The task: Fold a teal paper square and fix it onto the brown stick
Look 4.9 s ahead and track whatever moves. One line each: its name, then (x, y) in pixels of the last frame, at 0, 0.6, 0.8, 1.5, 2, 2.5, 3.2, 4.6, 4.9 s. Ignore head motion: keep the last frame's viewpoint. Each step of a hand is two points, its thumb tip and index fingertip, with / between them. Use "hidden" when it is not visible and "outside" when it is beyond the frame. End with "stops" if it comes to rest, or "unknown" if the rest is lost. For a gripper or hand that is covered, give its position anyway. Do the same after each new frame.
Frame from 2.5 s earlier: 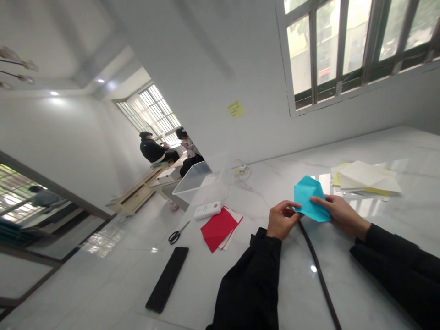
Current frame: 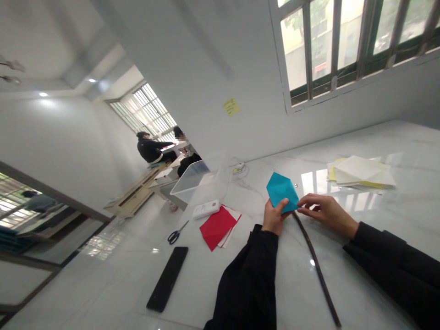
left hand: (289, 198)/(284, 194) (289, 198)/(284, 194) (283, 194)/(282, 189) (263, 188)/(280, 189) (287, 196)/(284, 194) (291, 198)/(289, 196) (297, 202)/(294, 199) (290, 198)/(288, 198) (291, 199)/(289, 198)
right hand: (297, 210)/(297, 209) (298, 211)/(297, 210) (298, 208)/(298, 208) (299, 203)/(299, 202) (299, 201)/(300, 203) (297, 205)/(297, 204) (301, 198)/(303, 200) (303, 200)/(305, 203) (304, 198)/(304, 195)

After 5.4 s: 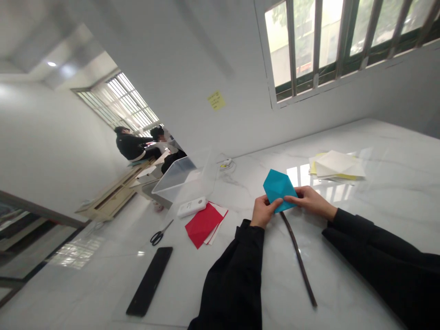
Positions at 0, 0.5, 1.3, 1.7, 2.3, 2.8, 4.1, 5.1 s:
teal folded paper: (280, 190) (281, 190) (288, 179) (289, 179) (287, 180) (285, 185) (285, 200) (286, 193)
left hand: (284, 199)/(282, 197) (284, 198)/(283, 198) (283, 197)/(279, 196) (284, 198)/(279, 198) (281, 195)/(273, 190) (285, 199)/(279, 199) (273, 194)/(269, 191) (274, 191)/(268, 189)
right hand: (284, 197)/(287, 203) (283, 197)/(285, 201) (287, 186)/(290, 190) (289, 186)/(290, 190) (287, 188)/(288, 192) (285, 192)/(288, 196) (284, 203)/(287, 205) (286, 202)/(289, 200)

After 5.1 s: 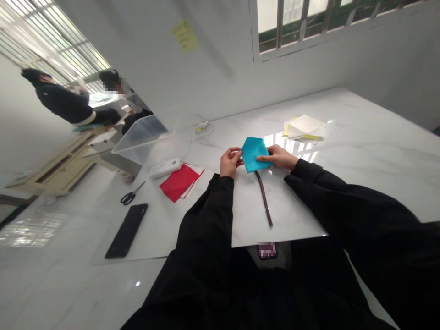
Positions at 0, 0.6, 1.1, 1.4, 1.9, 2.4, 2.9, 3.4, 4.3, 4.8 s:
teal folded paper: (255, 154) (254, 156) (252, 155) (252, 155) (253, 159) (253, 159) (253, 163) stops
left hand: (245, 151)/(240, 151) (243, 153)/(238, 152) (253, 163)/(247, 150) (254, 163)/(249, 153) (254, 166)/(250, 153) (253, 164)/(248, 153) (254, 165)/(250, 155) stops
right hand: (254, 161)/(258, 161) (255, 162)/(257, 162) (253, 162)/(256, 163) (253, 159)/(255, 161) (258, 150)/(261, 154) (261, 150)/(260, 149) (259, 148)/(260, 152) (255, 159)/(254, 152) (253, 159)/(257, 161) (253, 160)/(257, 162)

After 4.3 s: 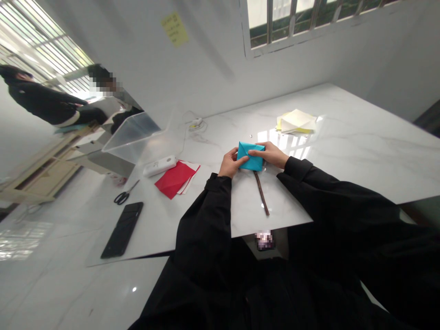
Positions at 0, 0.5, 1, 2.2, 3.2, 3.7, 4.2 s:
left hand: (251, 158)/(247, 150) (250, 157)/(246, 150) (247, 156)/(242, 152) (240, 148)/(238, 148) (239, 143)/(235, 152) (244, 144)/(241, 150) (251, 155)/(248, 154)
right hand: (248, 153)/(252, 155) (248, 154)/(252, 156) (245, 155)/(249, 156) (247, 159)/(245, 151) (246, 157)/(246, 149) (248, 155)/(249, 146) (248, 156)/(251, 147)

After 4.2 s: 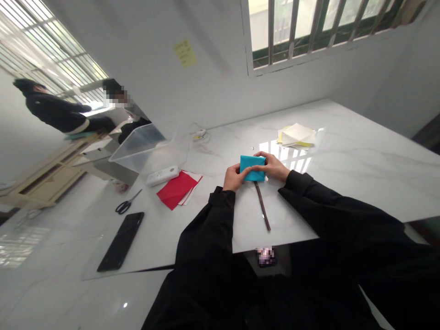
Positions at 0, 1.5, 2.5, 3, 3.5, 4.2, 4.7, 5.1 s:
teal folded paper: (252, 169) (250, 170) (246, 166) (233, 161) (230, 162) (233, 161) stops
left hand: (253, 168)/(251, 166) (251, 167)/(249, 167) (246, 164)/(244, 165) (231, 159)/(230, 161) (229, 159)/(227, 160) (233, 159)/(230, 160) stops
right hand: (251, 169)/(253, 160) (253, 157)/(262, 166) (262, 147)/(265, 156) (259, 158)/(259, 154) (266, 147)/(259, 145) (285, 148)/(281, 146) (266, 161)/(261, 160) (264, 162)/(262, 162)

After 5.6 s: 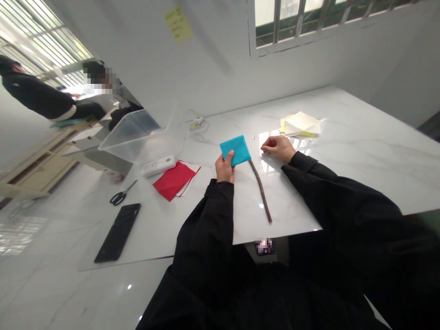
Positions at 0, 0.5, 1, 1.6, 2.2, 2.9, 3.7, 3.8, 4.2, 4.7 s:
teal folded paper: (235, 151) (240, 152) (244, 157) stops
left hand: (235, 148)/(232, 149) (238, 151)/(236, 151) (245, 154)/(242, 155) (247, 155)/(244, 156) (244, 153)/(242, 155) (245, 153)/(243, 153) stops
right hand: (261, 148)/(263, 149) (259, 143)/(261, 144) (250, 146)/(252, 147) (245, 154)/(244, 155) (244, 155)/(242, 156) (245, 155)/(245, 153) (245, 156)/(247, 153) (245, 155)/(247, 153) (245, 154)/(248, 152) (246, 153)/(250, 142)

